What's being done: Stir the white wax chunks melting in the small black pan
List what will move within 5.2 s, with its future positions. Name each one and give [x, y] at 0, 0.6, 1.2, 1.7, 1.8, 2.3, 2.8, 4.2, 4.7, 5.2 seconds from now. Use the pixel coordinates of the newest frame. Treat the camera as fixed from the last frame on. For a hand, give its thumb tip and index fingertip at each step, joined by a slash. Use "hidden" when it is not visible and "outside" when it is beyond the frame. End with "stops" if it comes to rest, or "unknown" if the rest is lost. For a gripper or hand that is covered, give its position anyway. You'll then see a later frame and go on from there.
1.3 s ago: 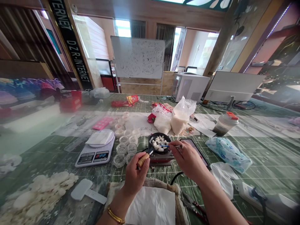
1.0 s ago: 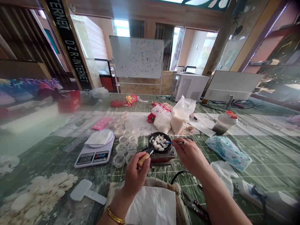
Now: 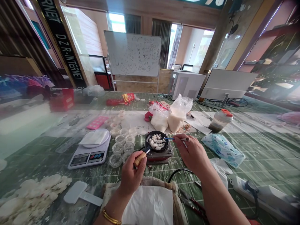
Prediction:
thin blue-tipped stirring spatula: [174, 139] [170, 137] [167, 143] [170, 146] [168, 145] [175, 143] [172, 140] [172, 141] [169, 138] [166, 141]
right hand: [175, 138]/[173, 140] [170, 138]/[166, 137] [167, 143]/[163, 141] [171, 144]/[167, 145] [171, 144]/[168, 147] [175, 141]/[173, 143] [174, 140]/[170, 140] [174, 141]/[170, 141] [171, 140]/[167, 137] [168, 142]/[163, 139]

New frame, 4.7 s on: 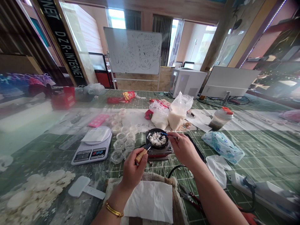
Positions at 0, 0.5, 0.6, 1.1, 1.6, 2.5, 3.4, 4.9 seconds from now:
thin blue-tipped stirring spatula: [169, 136] [167, 138] [167, 138] [162, 141] [167, 143] [167, 143] [171, 139] [171, 141]
right hand: [171, 137]/[167, 135] [168, 139]/[164, 137] [167, 140]/[163, 138] [164, 143]/[159, 140] [168, 142]/[164, 142] [169, 143]/[165, 143] [172, 139]/[170, 140] [172, 141]/[169, 142]

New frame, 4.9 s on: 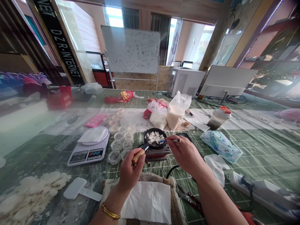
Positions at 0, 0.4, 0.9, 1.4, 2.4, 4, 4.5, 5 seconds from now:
thin blue-tipped stirring spatula: [169, 141] [170, 139] [168, 139] [167, 137] [170, 138] [171, 137] [165, 136] [166, 137]
left hand: [143, 155]/[141, 150] [143, 155]/[142, 150] [143, 155]/[142, 150] [143, 155]/[141, 150] [143, 155]/[141, 150] [87, 179]/[122, 160] unknown
right hand: [170, 140]/[166, 141] [170, 138]/[167, 139] [167, 139]/[164, 138] [168, 137]/[165, 137] [171, 138]/[169, 140] [171, 137]/[168, 139] [165, 137]/[163, 136] [165, 137]/[162, 136]

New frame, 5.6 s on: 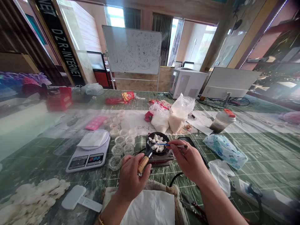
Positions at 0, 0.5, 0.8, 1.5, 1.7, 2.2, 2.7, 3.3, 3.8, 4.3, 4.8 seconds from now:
thin blue-tipped stirring spatula: [171, 145] [172, 143] [173, 144] [170, 148] [176, 146] [176, 146] [174, 148] [177, 145] [175, 145] [177, 142] [175, 143]
right hand: [171, 145]/[167, 145] [173, 143]/[170, 143] [174, 145]/[169, 144] [173, 148]/[168, 148] [176, 146]/[171, 147] [177, 146]/[173, 147] [175, 146]/[172, 148] [177, 144]/[174, 145] [177, 145]/[175, 148] [178, 143]/[175, 144] [172, 142]/[168, 141]

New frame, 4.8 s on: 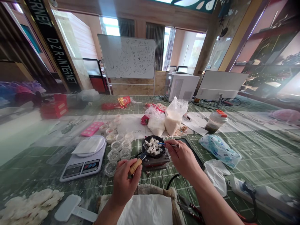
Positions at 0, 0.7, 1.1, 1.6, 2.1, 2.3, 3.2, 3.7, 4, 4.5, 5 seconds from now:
thin blue-tipped stirring spatula: [169, 145] [167, 146] [163, 146] [169, 144] [169, 147] [166, 148] [165, 150] [165, 148] [167, 147] [168, 151] [171, 147]
right hand: [166, 144]/[163, 144] [164, 146]/[160, 144] [163, 146]/[159, 144] [167, 145]/[163, 144] [168, 147]/[163, 147] [166, 149]/[162, 149] [165, 151]/[160, 150] [166, 148]/[162, 148] [168, 148]/[165, 147] [169, 149]/[165, 151] [170, 147]/[167, 148]

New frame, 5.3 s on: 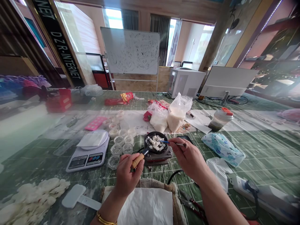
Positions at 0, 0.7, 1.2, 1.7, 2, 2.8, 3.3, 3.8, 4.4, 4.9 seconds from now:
thin blue-tipped stirring spatula: [172, 143] [170, 144] [173, 144] [174, 142] [173, 141] [169, 143] [165, 143] [165, 145] [171, 140] [169, 139]
right hand: [171, 144]/[168, 144] [171, 144]/[169, 147] [171, 143]/[170, 145] [172, 141]/[169, 142] [172, 141]/[168, 141] [167, 143]/[162, 142] [165, 143]/[161, 141] [167, 144]/[163, 145] [171, 140]/[169, 141] [168, 140]/[163, 139]

